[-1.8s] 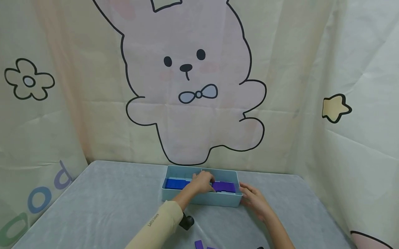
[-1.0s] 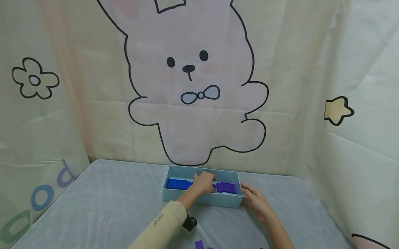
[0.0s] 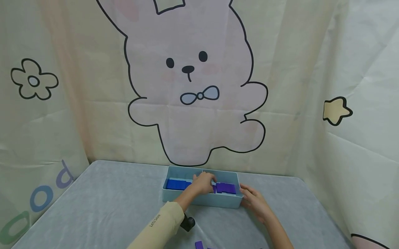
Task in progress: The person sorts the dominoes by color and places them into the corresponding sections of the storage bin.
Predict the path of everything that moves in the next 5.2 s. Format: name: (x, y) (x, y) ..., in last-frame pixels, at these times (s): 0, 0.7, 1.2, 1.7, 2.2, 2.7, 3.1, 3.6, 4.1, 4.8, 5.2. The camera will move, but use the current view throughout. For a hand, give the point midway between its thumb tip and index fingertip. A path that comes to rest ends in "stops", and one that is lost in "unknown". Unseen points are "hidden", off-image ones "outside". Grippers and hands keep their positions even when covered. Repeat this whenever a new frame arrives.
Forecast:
purple domino: outside outside outside outside outside outside outside (214, 246) (217, 243) (217, 243) (218, 235)
left hand: (217, 188) (217, 189) (217, 189) (222, 188) (225, 193) (224, 209) (225, 232) outside (223, 248) (220, 247) (222, 239)

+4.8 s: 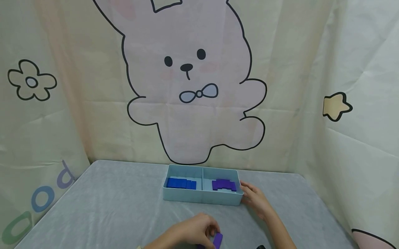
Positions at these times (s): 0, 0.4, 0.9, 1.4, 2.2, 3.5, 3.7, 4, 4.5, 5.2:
purple domino: (218, 240) (219, 233) (216, 216) (214, 195) (209, 179) (210, 182) (209, 186) stops
left hand: (221, 244) (223, 236) (220, 219) (218, 199) (213, 182) (213, 184) (214, 182) (214, 181) (214, 181) (210, 201)

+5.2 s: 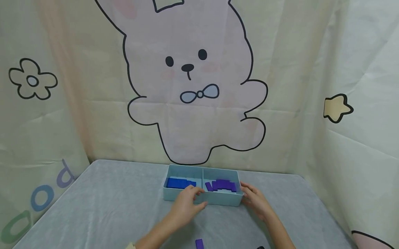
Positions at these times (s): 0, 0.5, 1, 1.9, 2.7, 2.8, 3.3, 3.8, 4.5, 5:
purple domino: (199, 244) (199, 244) (200, 243) (202, 242) (203, 237) (204, 235) (204, 218) (209, 197) (209, 181) (208, 183)
left hand: (210, 201) (212, 227) (209, 243) (207, 246) (207, 241) (207, 238) (208, 220) (213, 200) (213, 184) (212, 188)

